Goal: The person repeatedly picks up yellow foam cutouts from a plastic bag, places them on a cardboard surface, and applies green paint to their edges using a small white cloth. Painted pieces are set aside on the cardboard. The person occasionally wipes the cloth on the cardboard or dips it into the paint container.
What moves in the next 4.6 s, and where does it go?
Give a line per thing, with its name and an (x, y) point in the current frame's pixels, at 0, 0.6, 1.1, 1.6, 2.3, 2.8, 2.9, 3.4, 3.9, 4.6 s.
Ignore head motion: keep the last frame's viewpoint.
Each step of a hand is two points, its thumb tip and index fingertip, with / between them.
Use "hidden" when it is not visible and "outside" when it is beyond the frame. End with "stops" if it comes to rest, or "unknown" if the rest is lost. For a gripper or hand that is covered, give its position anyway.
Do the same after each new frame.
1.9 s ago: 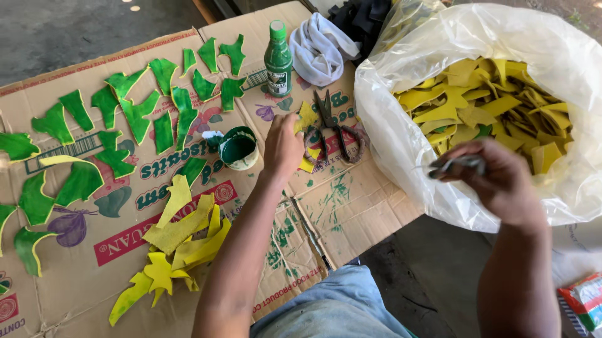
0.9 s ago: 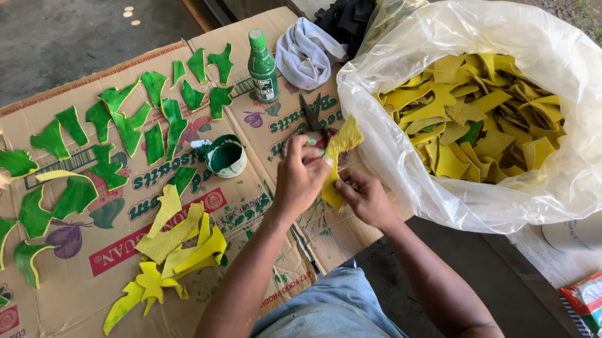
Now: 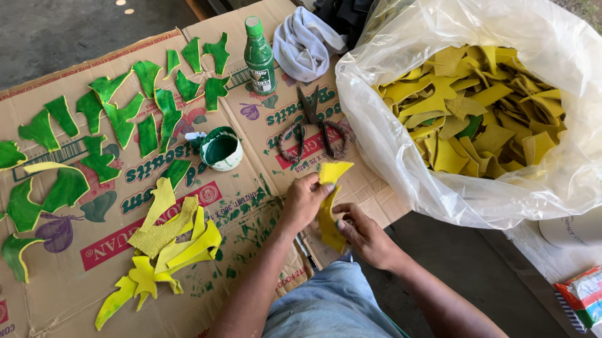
small paint-stained white cloth: (344, 222) (345, 171) (338, 187) (324, 177) (325, 190) (327, 174) (328, 175) (329, 181) (326, 179) hidden
long yellow foam cutout: (328, 202) (323, 210) (327, 208) (324, 210) (320, 214) (321, 207) stops
left hand: (333, 183)/(330, 174) (327, 214)/(321, 191) (329, 213)/(322, 193) (327, 213)/(320, 193) (323, 214)/(316, 195) (321, 220)/(314, 206) (320, 219)/(313, 204) (321, 220)/(319, 196) (323, 221)/(322, 204) (321, 222)/(319, 203)
right hand: (343, 220)/(337, 216) (344, 177)/(338, 162) (343, 186)/(332, 180) (337, 186)/(336, 179) (325, 195)/(322, 184) (327, 185)/(325, 179) (328, 178)/(326, 172) (336, 182)/(334, 176) stops

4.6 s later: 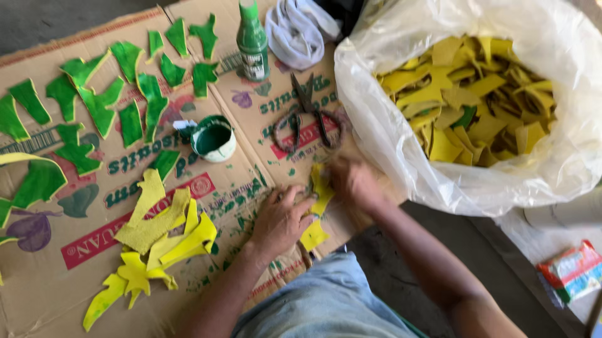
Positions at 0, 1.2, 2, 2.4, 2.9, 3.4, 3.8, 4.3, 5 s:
small paint-stained white cloth: hidden (326, 172) (322, 200) (324, 202) (326, 204) (329, 206) (322, 207) (315, 207) (325, 144)
long yellow foam cutout: (319, 204) (321, 197) (327, 180) (325, 180) (324, 176) (323, 179) (324, 178) (323, 178) (319, 176)
left hand: (315, 218)/(312, 198) (314, 223)/(307, 204) (314, 221)/(316, 174) (308, 224)/(316, 174) (302, 206)/(313, 175) (310, 212)/(313, 175) (308, 219)/(314, 177) (307, 205)/(313, 176) (310, 217)/(312, 176)
right hand: (326, 172)/(325, 166) (328, 180)/(327, 171) (330, 208)/(318, 196) (324, 199)/(316, 191) (320, 209)/(318, 201) (333, 214)/(331, 208) (323, 198)/(323, 193) (326, 214)/(323, 206) (333, 145)/(332, 143)

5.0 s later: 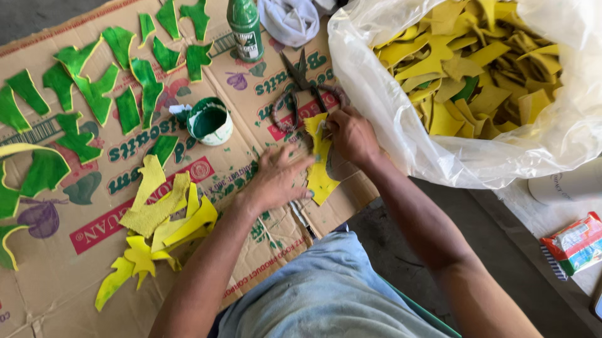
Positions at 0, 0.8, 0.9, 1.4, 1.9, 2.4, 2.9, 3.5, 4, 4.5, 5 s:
small paint-stained white cloth: (325, 127) (311, 157) (314, 146) (316, 143) (318, 140) (367, 177) (319, 146) (331, 112) (408, 111) (468, 53) (428, 79)
long yellow foam cutout: (320, 160) (325, 153) (325, 152) (329, 168) (313, 171) (312, 173) (312, 172) (321, 162) (330, 137) (156, 222) (106, 237)
left hand: (311, 200)/(313, 160) (318, 191)/(307, 176) (322, 195)/(315, 178) (305, 222)/(309, 215) (293, 216)/(297, 212) (292, 214)/(296, 207) (290, 215)/(295, 210) (314, 176)/(304, 159) (316, 167)/(317, 163) (137, 226)/(127, 212) (116, 229)/(79, 216)
right hand: (334, 128)/(332, 125) (319, 154)/(318, 150) (318, 144)/(318, 141) (318, 197)/(317, 189) (320, 143)/(325, 138) (355, 167)/(352, 167) (323, 141)/(325, 140) (345, 119)/(344, 114) (410, 117)/(410, 114) (468, 51)/(460, 45) (432, 86)/(424, 66)

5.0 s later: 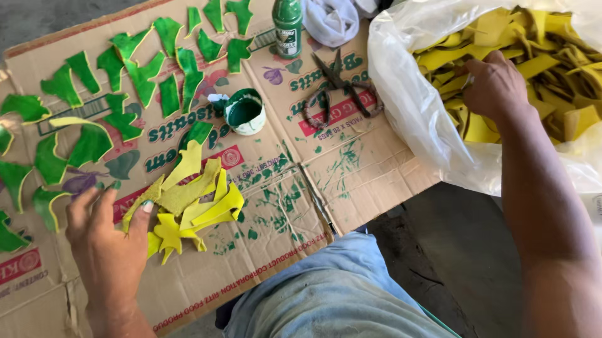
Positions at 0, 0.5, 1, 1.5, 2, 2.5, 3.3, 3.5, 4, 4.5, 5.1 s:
small paint-stained white cloth: (468, 81) (431, 106) (391, 133) (349, 161) (374, 125) hidden hidden hidden (362, 179) (366, 178) (382, 160)
spiky notched yellow foam cutout: hidden (564, 25) (392, 148) (347, 167) (347, 164) (342, 171) (338, 153) (337, 154) (340, 157) (346, 174) (350, 172)
left hand: (147, 207)/(114, 192) (207, 210)/(191, 195) (377, 155)/(362, 124) (331, 184)/(331, 175) (331, 184)/(332, 175) (327, 183)/(321, 151) (328, 193)/(329, 153) (328, 193)/(327, 156) (324, 196)/(324, 158) (338, 191)/(333, 186) (333, 186)/(332, 182)
right hand: (472, 88)/(466, 67) (545, 31)/(551, 26) (411, 116)/(407, 115) (357, 165)/(347, 153) (371, 136)/(365, 129) (348, 169)/(344, 163) (337, 175)/(327, 169) (341, 174)/(335, 168) (364, 183)/(358, 180) (367, 185)/(361, 176) (359, 120)/(359, 115)

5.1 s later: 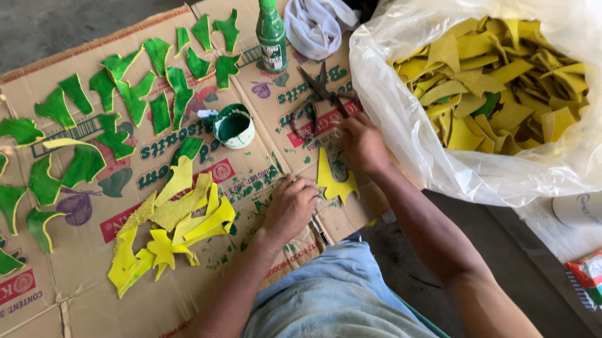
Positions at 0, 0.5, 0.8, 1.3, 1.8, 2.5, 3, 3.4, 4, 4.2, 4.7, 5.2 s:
small paint-stained white cloth: (362, 169) (374, 154) (327, 180) (338, 142) (354, 121) (332, 128) (391, 137) (402, 141) (488, 65) (471, 62) hidden hidden
spiky notched yellow foam cutout: (334, 182) (333, 164) (335, 157) (331, 162) (331, 163) (332, 165) (336, 168) (332, 221) (221, 212) stops
small pointed yellow foam cutout: hidden hidden hidden hidden hidden hidden hidden hidden hidden hidden (496, 43) (342, 168)
left hand: (318, 196)/(317, 192) (321, 191)/(313, 180) (317, 194)/(319, 192) (316, 192)/(317, 194) (315, 194)/(316, 194) (316, 192)/(318, 188) (308, 197)/(308, 192) (302, 201)/(302, 192) (186, 225)/(167, 209) (208, 220)/(189, 205) (236, 219)/(226, 204) (343, 175)/(339, 163)
right hand: (340, 132)/(339, 127) (378, 164)/(379, 156) (337, 186)/(331, 177) (335, 149)/(337, 145) (365, 115)/(359, 111) (334, 123)/(331, 120) (398, 141)/(396, 130) (397, 137)/(401, 128) (469, 72)/(480, 62) (444, 78)/(479, 36) (493, 57)/(505, 61) (360, 182)/(353, 171)

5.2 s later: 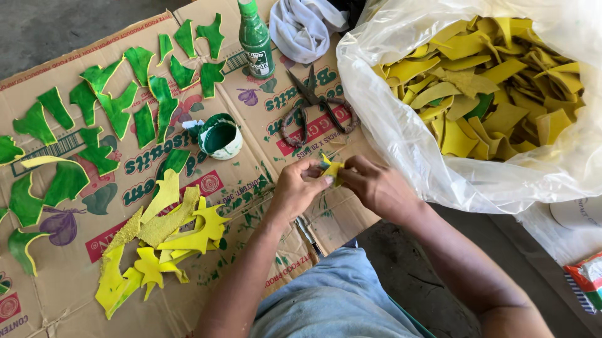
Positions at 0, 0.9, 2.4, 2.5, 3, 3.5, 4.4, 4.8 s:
small paint-stained white cloth: hidden (326, 183) hidden (337, 154) (329, 173) (321, 193) (339, 144) (329, 163)
small pointed yellow foam cutout: (331, 170) (322, 190) (329, 184) (328, 177) (323, 185) (329, 172) (328, 177) (323, 181)
left hand: (332, 178)/(328, 165) (309, 201)/(310, 196) (321, 203)/(320, 178) (321, 203)/(318, 177) (320, 203)/(312, 170) (320, 201)/(314, 171) (321, 203)/(318, 178) (320, 203)/(315, 178)
right hand: (349, 185)/(342, 174) (335, 190)/(326, 180) (340, 182)/(335, 173) (343, 169)/(340, 161) (326, 178)/(324, 172) (332, 188)/(328, 180) (348, 143)/(349, 142) (338, 173)/(337, 173)

